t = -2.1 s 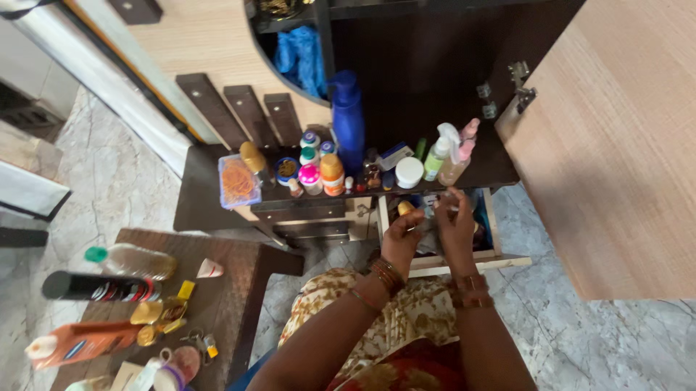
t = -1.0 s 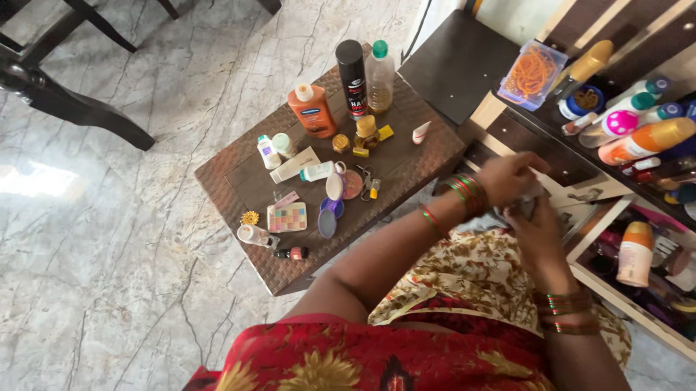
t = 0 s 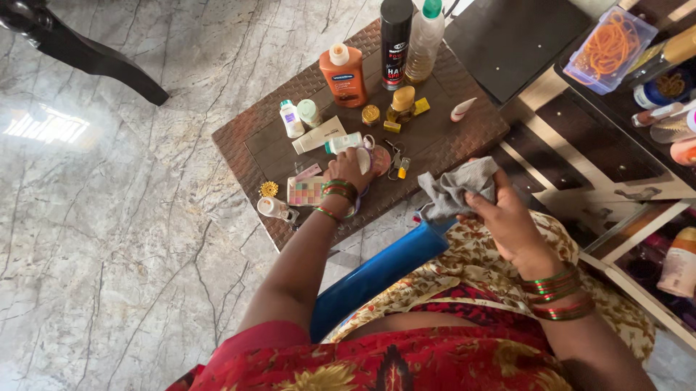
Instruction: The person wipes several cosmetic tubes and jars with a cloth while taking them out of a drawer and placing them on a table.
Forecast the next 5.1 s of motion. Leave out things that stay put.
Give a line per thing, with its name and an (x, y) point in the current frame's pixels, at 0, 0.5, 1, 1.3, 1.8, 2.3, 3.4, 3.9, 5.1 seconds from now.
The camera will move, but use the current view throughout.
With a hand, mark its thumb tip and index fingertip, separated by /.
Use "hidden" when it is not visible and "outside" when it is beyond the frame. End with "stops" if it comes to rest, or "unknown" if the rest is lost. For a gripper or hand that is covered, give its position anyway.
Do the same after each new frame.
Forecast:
grey cloth: (457, 187) (453, 193) (462, 188) (475, 188) (532, 172) (664, 217) (611, 180) (614, 186) (657, 172)
round pink container with clear lid: (378, 162) (378, 162) (394, 155) (410, 146) (565, 155) outside hidden hidden outside
purple pumice foot scrubber: (360, 172) (346, 177) (351, 162) stops
left hand: (377, 172)/(354, 153) (389, 156)/(378, 140) (393, 164)/(395, 137) (401, 161)/(403, 125) (503, 160)/(521, 117) (629, 165)/(664, 150) (578, 137)/(633, 133) (584, 143)/(640, 142) (591, 135)/(660, 160)
right hand: (468, 194)/(470, 164) (462, 199)/(464, 170) (472, 198)/(477, 168) (486, 192)/(495, 163) (537, 183)/(549, 162) (664, 210)/(674, 185) (602, 192)/(640, 150) (613, 202)/(665, 158) (630, 200)/outside

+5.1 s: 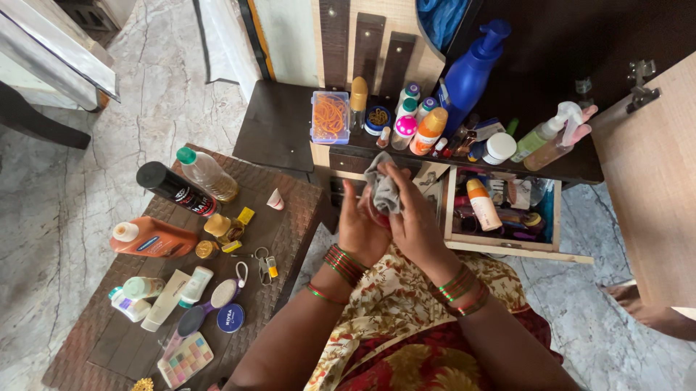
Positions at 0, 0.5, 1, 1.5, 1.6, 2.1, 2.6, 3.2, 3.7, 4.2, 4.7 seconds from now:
grey cloth: (384, 182) (394, 174) (405, 179) (405, 188) (413, 182) (414, 186) (455, 181) (434, 192) (430, 195) (424, 204) (428, 202)
round pink container with clear lid: (376, 210) (389, 221) (388, 214) (374, 197) (382, 197) (386, 207) (417, 219) (391, 197) (387, 194) (388, 198) (395, 210)
left hand: (342, 180)/(391, 167) (375, 193)/(398, 172) (378, 190)/(392, 180) (358, 189)/(366, 187) (369, 188)/(375, 187) (381, 196)/(382, 192) (417, 216)/(415, 203) (387, 197)/(382, 172) (385, 193)/(377, 175) (382, 193)/(370, 171) (392, 205)/(389, 192)
right hand: (390, 204)/(388, 165) (394, 193)/(392, 164) (401, 190)/(401, 167) (395, 200)/(394, 182) (403, 192)/(400, 180) (405, 196)/(400, 187) (467, 172)/(448, 169) (428, 194)/(421, 182) (433, 185)/(419, 179) (418, 198)/(414, 183) (422, 198)/(420, 186)

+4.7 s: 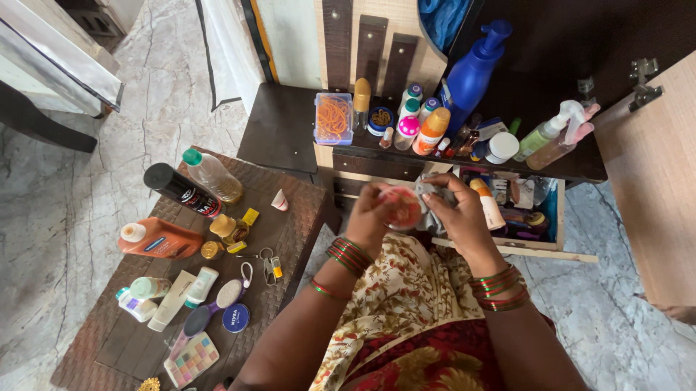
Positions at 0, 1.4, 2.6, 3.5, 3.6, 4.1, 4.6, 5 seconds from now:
grey cloth: (432, 200) (390, 193) (398, 196) (393, 203) (388, 207) (371, 223) (373, 206) (377, 195)
round pink container with clear lid: (399, 207) (368, 188) (386, 207) (379, 212) (376, 209) (363, 197) (363, 196) (379, 195)
left hand: (396, 203)/(393, 190) (355, 179)/(365, 159) (371, 189)/(390, 168) (355, 178)/(369, 182) (359, 185)/(379, 185) (345, 177)/(371, 168) (343, 181)/(374, 173) (351, 183)/(388, 181)
right hand: (425, 196)/(424, 184) (387, 211)/(378, 199) (403, 205)/(399, 190) (389, 209)/(387, 188) (384, 211)/(384, 190) (374, 220)/(371, 208) (372, 226)/(369, 205) (380, 214)/(374, 191)

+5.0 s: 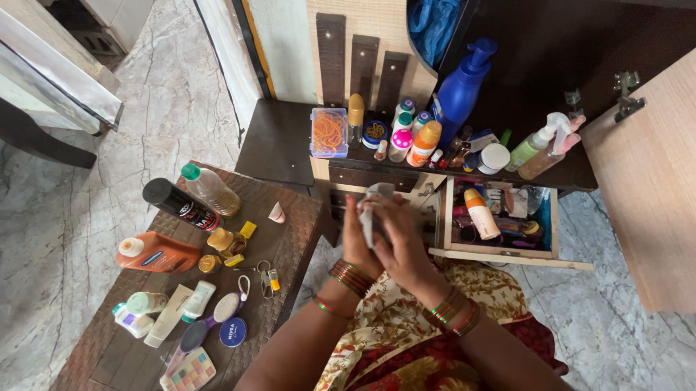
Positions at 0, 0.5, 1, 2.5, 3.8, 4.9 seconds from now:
grey cloth: (372, 209) (422, 200) (415, 207) (405, 206) (456, 191) (412, 203)
round pink container with clear lid: (375, 209) (396, 208) (389, 201) (380, 210) (410, 214) hidden
left hand: (347, 197)/(383, 195) (382, 205)/(387, 202) (384, 206)/(380, 199) (378, 204)/(379, 198) (389, 210)/(405, 186) (383, 211)/(402, 183)
right hand: (375, 227)/(369, 205) (419, 206)/(413, 185) (418, 209)/(413, 189) (398, 213)/(398, 196) (455, 193)/(459, 170) (400, 226)/(391, 201)

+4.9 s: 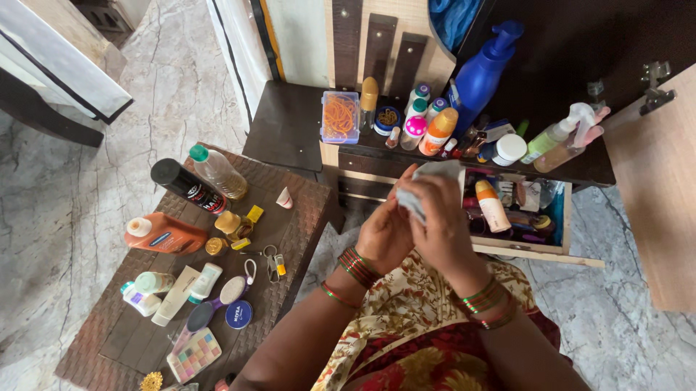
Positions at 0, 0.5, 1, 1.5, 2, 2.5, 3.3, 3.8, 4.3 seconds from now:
grey cloth: (426, 187) (427, 191) (431, 191) (461, 225) (457, 237) (478, 223) (484, 197) (433, 202) (344, 240)
round pink container with clear lid: hidden hidden (412, 202) (422, 208) (432, 209) (494, 177) (500, 147) stops
left hand: (395, 194)/(415, 167) (394, 193)/(413, 166) (392, 192)/(411, 165) (390, 193)/(421, 172) (414, 213)/(423, 200) (465, 191)/(469, 180) (473, 178)/(481, 173) (430, 191)/(424, 181) (338, 203)/(340, 193)
right hand: (413, 211)/(405, 184) (411, 208)/(405, 192) (424, 195)/(415, 171) (457, 200)/(444, 190) (449, 215)/(445, 211) (500, 195)/(488, 199) (502, 176)/(493, 175) (429, 198)/(427, 188) (346, 231)/(338, 212)

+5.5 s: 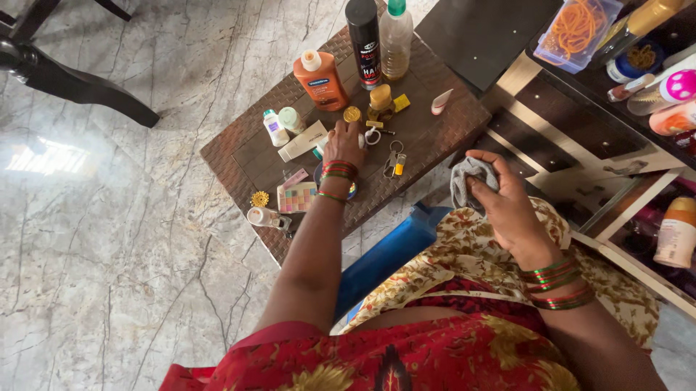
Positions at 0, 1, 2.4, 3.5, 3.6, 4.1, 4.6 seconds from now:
grey cloth: (472, 182) (561, 163) (571, 152) (608, 162) (621, 163) (651, 170) (639, 165)
blue Nivea tin: (320, 175) (553, 152) (575, 135) (594, 159) (596, 161) (606, 161) (609, 165)
left hand: (366, 152)/(357, 125) (546, 168)/(557, 130) (530, 105)/(588, 108) (567, 183)/(573, 158) (568, 179)/(584, 155) (576, 164)/(581, 146) (575, 168)/(575, 141)
right hand: (468, 181)/(468, 156) (547, 160)/(564, 137) (567, 164)/(572, 134) (610, 180)/(619, 158) (614, 181)/(620, 158) (638, 182)/(645, 158) (634, 182)/(640, 161)

